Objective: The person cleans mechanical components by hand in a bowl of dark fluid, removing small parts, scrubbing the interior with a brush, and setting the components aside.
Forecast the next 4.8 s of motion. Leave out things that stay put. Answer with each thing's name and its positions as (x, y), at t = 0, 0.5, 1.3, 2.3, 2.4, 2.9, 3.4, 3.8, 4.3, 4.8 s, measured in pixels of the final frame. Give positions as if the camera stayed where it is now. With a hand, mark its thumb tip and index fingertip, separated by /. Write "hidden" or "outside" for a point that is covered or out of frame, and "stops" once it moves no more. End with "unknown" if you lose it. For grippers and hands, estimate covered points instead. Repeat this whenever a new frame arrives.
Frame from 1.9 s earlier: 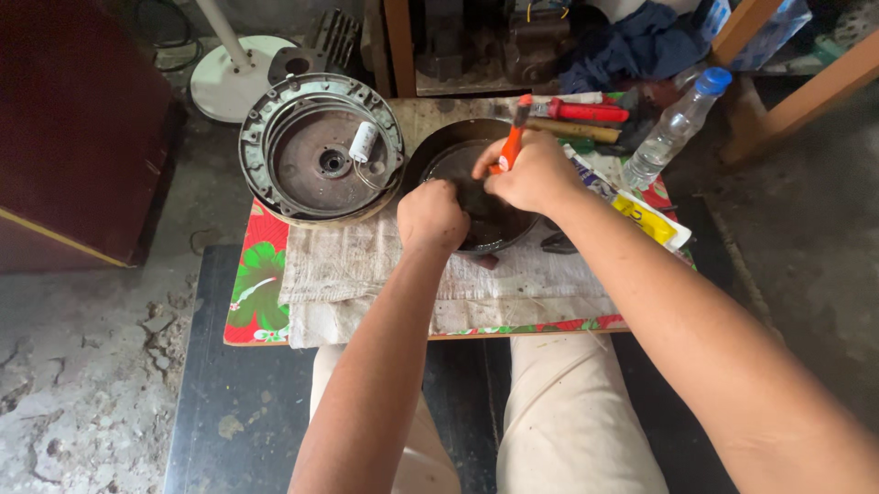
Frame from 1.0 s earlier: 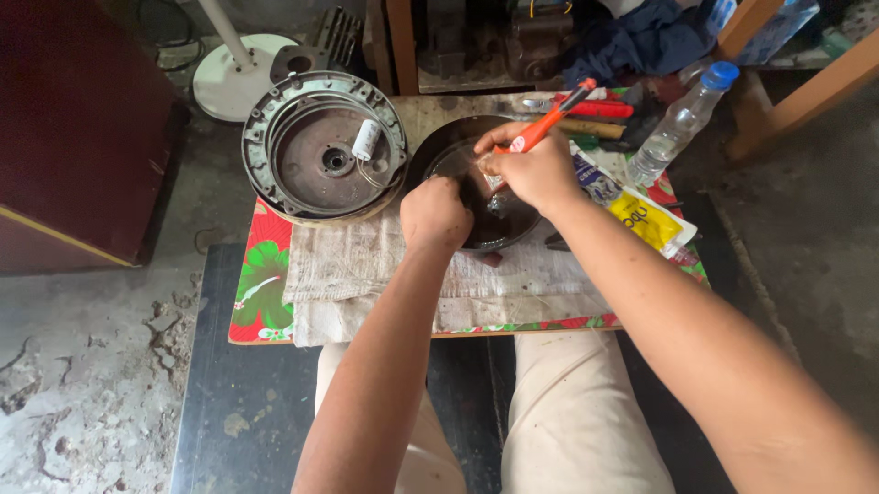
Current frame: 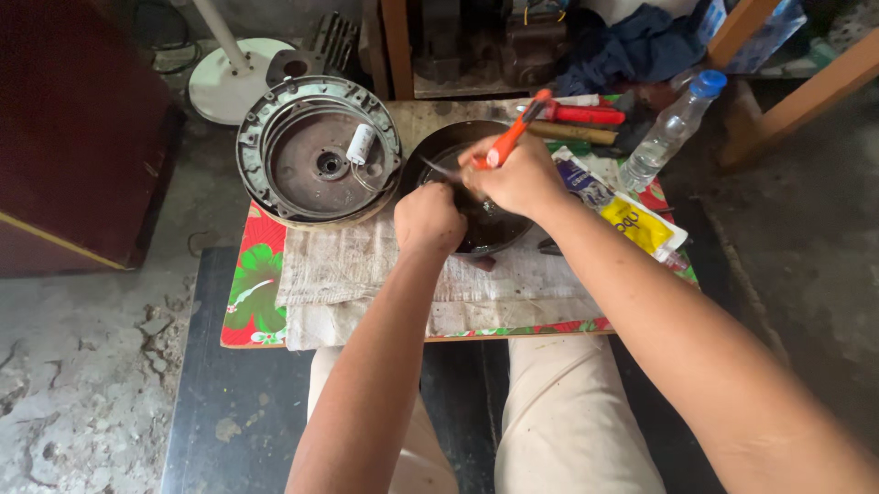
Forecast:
orange-handled paintbrush: (500, 151) (509, 151) (490, 173) (514, 154) (515, 143) (507, 145) (502, 157) (502, 146) (497, 146) (501, 159)
small steel ball bearing: (456, 184) (440, 168) (437, 167) (462, 197) stops
left hand: (453, 213)/(449, 206) (451, 175)/(427, 164) (445, 178)/(422, 159) (451, 211)/(450, 188) (456, 215)/(450, 195) (462, 216)/(450, 196) (450, 213)/(448, 189) (449, 210)/(450, 196) stops
right hand: (472, 175)/(469, 163) (477, 177)/(488, 155) (474, 198)/(459, 181) (492, 180)/(486, 160) (487, 173)/(483, 153) (488, 179)/(482, 170) (473, 183)/(465, 173) (478, 182)/(470, 167) (488, 181)/(482, 174) (484, 175)/(477, 167)

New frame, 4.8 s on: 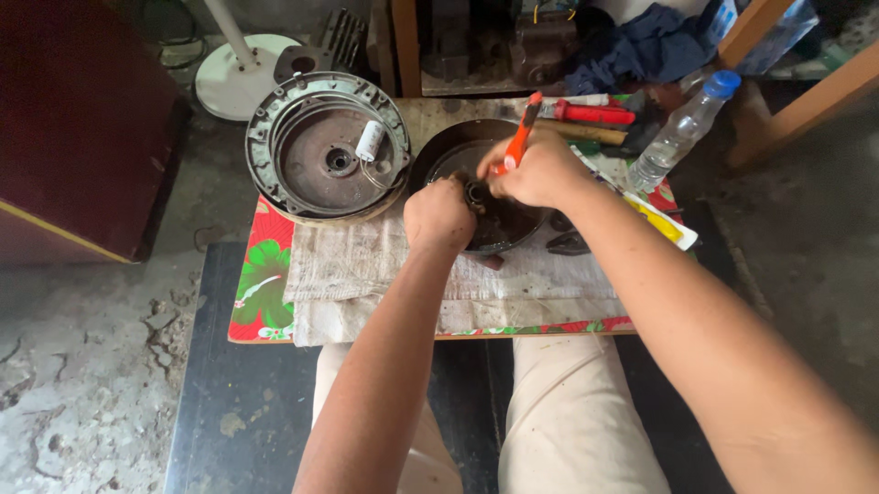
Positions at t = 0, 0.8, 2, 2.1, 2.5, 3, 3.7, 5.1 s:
orange-handled paintbrush: (514, 152) (524, 151) (551, 132) (530, 160) (527, 136) (519, 151) (550, 134) (534, 103)
small steel ball bearing: (477, 193) hidden hidden hidden hidden hidden (480, 187) (482, 166)
left hand: (465, 203)/(465, 186) (463, 207)/(458, 199) (484, 190)/(456, 189) (477, 208)/(461, 187) (476, 208)/(458, 194) (469, 210)/(456, 192) (481, 203)/(453, 190) (469, 181)/(462, 170)
right hand: (496, 168)/(489, 160) (493, 173)/(488, 157) (498, 153)/(498, 131) (492, 186)/(485, 166) (495, 171)/(493, 156) (490, 179)/(489, 165) (505, 146)/(509, 128) (484, 182)/(479, 153)

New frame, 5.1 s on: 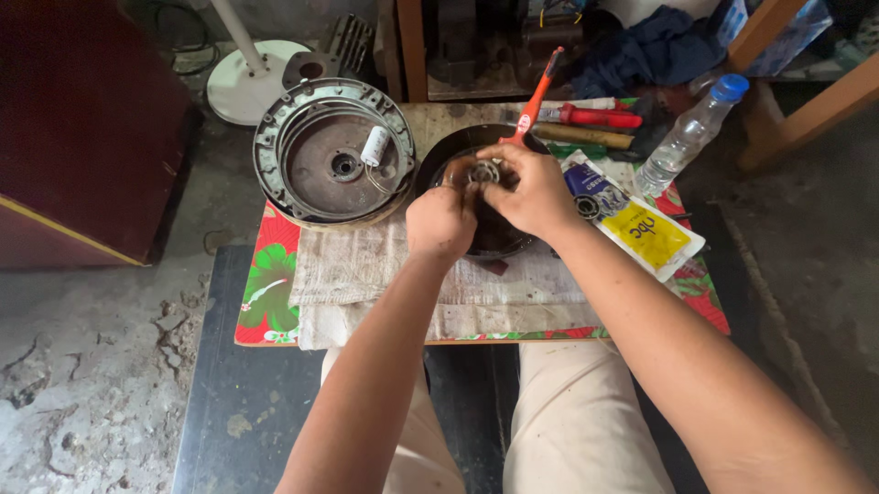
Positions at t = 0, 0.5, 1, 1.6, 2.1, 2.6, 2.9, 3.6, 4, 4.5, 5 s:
orange-handled paintbrush: (526, 121) (526, 121) (526, 121) (526, 121) (526, 121) (526, 121) (526, 121) (512, 128) (530, 135) stops
small steel ball bearing: (483, 173) (495, 170) (480, 207) (505, 153) (492, 174) (575, 176) (580, 201) hidden hidden (591, 201) (591, 201)
white cylindrical capacitor with wires: (375, 145) (375, 145) (375, 145) (375, 145) (375, 145) (375, 145) (375, 145) (375, 145) (375, 145) (386, 140) (305, 98)
left hand: (470, 188)/(464, 177) (514, 218)/(486, 136) (465, 136)/(473, 121) (507, 200)/(503, 141) (505, 192)/(499, 163) (510, 199)/(487, 153) (510, 196)/(490, 154) (480, 193)/(472, 165) (340, 156)/(303, 104) (383, 150)/(364, 131) (299, 100)/(295, 95)
right hand: (485, 189)/(481, 161) (496, 168)/(519, 142) (482, 207)/(482, 169) (510, 156)/(525, 140) (496, 176)/(508, 150) (575, 172)/(571, 156) (581, 201)/(575, 183) (496, 158)/(518, 122) (508, 157)/(532, 126) (510, 161)/(528, 139) (505, 166)/(520, 142)

